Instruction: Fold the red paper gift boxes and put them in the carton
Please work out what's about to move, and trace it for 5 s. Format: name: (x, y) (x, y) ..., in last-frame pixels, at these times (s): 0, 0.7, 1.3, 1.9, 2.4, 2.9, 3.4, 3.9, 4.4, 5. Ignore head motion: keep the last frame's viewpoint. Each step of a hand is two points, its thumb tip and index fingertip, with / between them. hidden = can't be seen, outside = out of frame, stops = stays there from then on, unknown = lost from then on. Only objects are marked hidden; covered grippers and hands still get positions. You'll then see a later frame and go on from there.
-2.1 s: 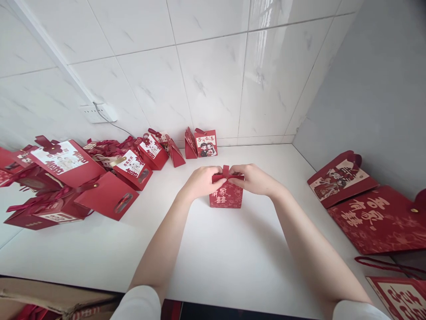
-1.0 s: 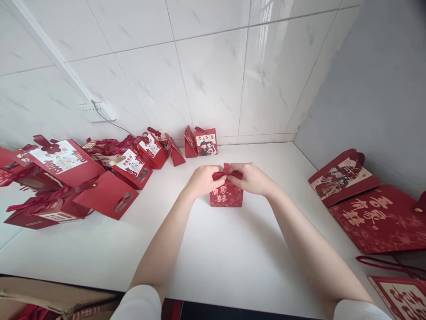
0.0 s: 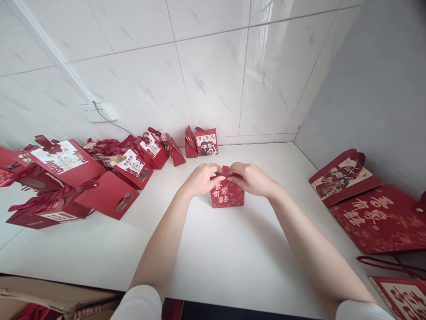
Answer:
left hand: (223, 176)/(225, 178) (220, 177)/(223, 177) (222, 177)/(225, 176) (225, 177)/(228, 177) (224, 177)/(228, 177) (231, 181)/(230, 181) (232, 178)/(228, 178) (225, 176)/(230, 173) (231, 177)/(231, 176) (232, 173)/(231, 173)
right hand: (232, 177)/(232, 182) (230, 176)/(233, 179) (234, 176)/(231, 179) (235, 179)/(236, 180) (234, 179)/(234, 180) (238, 183)/(236, 184) (238, 179)/(239, 182) (237, 173)/(236, 178) (235, 172)/(235, 171) (242, 176)/(229, 163)

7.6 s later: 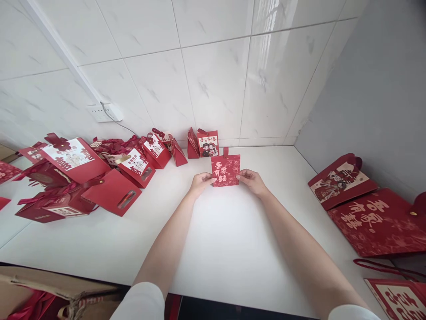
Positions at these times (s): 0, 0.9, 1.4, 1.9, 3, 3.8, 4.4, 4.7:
left hand: (216, 180)/(214, 179) (214, 185)/(212, 182) (212, 171)/(210, 167) (214, 179)/(214, 178) (216, 184)/(216, 183) (215, 188)/(213, 186) (227, 184)/(221, 182) (223, 182)/(221, 185)
right hand: (237, 177)/(239, 177) (235, 184)/(239, 184) (239, 172)/(239, 171) (239, 181)/(238, 179) (239, 182)/(241, 181) (238, 188)/(238, 185) (234, 177)/(237, 178) (233, 180)/(236, 184)

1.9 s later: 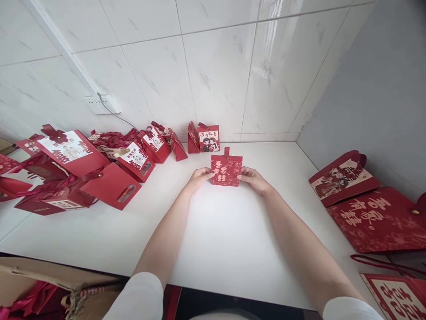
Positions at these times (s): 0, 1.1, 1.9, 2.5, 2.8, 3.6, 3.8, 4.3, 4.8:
left hand: (214, 175)/(214, 173) (216, 179)/(215, 178) (215, 184)/(213, 181) (228, 180)/(221, 178) (224, 177)/(221, 180) (223, 182)/(221, 183) (221, 182)/(221, 183) (220, 183)/(220, 185) (222, 178)/(220, 178)
right hand: (239, 177)/(239, 175) (240, 177)/(241, 177) (238, 184)/(238, 181) (234, 172)/(237, 173) (233, 175)/(236, 180) (233, 178)/(234, 180) (234, 179)/(235, 181) (231, 181)/(235, 182) (232, 176)/(236, 180)

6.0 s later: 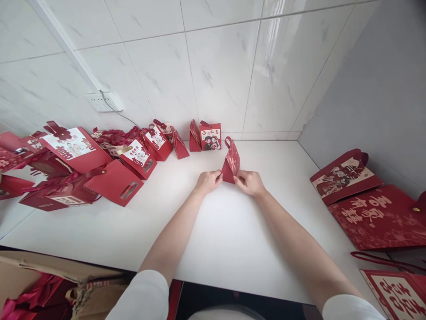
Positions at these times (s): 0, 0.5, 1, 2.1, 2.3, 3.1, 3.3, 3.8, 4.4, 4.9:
left hand: (221, 176)/(220, 179) (227, 177)/(222, 174) (218, 172)/(216, 171) (216, 170)/(214, 169) (217, 171)/(215, 170) (219, 173)/(218, 172) (219, 174)/(218, 173) (219, 174)/(218, 173) stops
right hand: (236, 176)/(239, 180) (242, 167)/(242, 160) (240, 172)/(241, 170) (239, 171)/(240, 171) (240, 172)/(241, 173) (242, 173)/(242, 172) (242, 173)/(242, 173) (242, 172)/(242, 172) (241, 169)/(243, 173) (239, 173)/(240, 173)

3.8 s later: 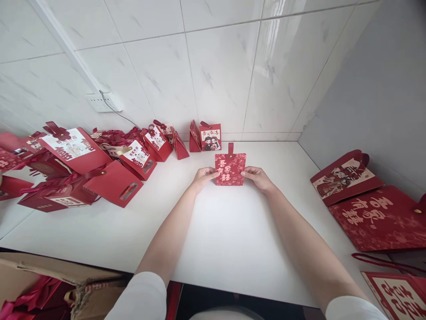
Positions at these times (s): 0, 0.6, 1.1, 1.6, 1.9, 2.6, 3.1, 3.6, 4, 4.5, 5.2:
small red gift box with gold characters and ribbon loop: (230, 169) (229, 167) (229, 165) (229, 164) (233, 159) (225, 163) (227, 165) (227, 165) (227, 165) (227, 166) (230, 164)
left hand: (219, 175)/(218, 174) (219, 173)/(218, 174) (218, 172)/(216, 171) (218, 171)/(216, 171) (223, 176)/(219, 170) (215, 167)/(214, 167) (214, 167)/(218, 161) (217, 169)/(218, 162) (219, 171)/(219, 164) (214, 166)/(218, 164) (221, 172)/(222, 170)
right hand: (242, 173)/(242, 173) (242, 170)/(243, 174) (239, 174)/(241, 173) (241, 171)/(241, 172) (246, 165)/(244, 168) (235, 182)/(233, 162) (236, 174)/(233, 170) (237, 172)/(234, 172) (236, 173)/(234, 170) (237, 172)/(235, 171) (238, 171)/(240, 156)

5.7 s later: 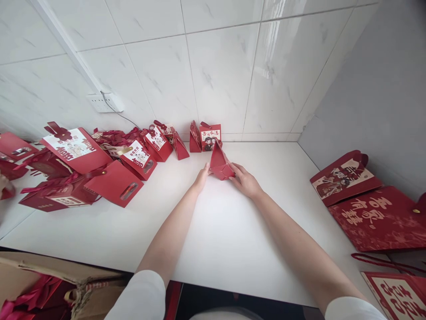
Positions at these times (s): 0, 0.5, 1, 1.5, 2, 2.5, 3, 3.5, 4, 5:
small red gift box with gold characters and ribbon loop: (220, 163) (221, 162) (225, 161) (227, 160) (228, 160) (230, 165) (230, 166) (229, 165) (234, 160) (222, 165)
left hand: (208, 163)/(221, 165) (215, 168)/(214, 164) (217, 174)/(216, 165) (214, 167)/(214, 172) (216, 167)/(215, 174) (222, 176)/(220, 172) (222, 181)/(220, 169) (221, 176)/(218, 168) (224, 179)/(218, 159) (214, 166)/(224, 170)
right hand: (233, 177)/(229, 164) (240, 171)/(238, 162) (237, 170)/(234, 167) (233, 175)/(237, 159) (234, 174)/(237, 160) (238, 177)/(240, 166) (241, 177)/(239, 168) (238, 176)/(238, 165) (244, 165)/(243, 171) (230, 180)/(229, 163)

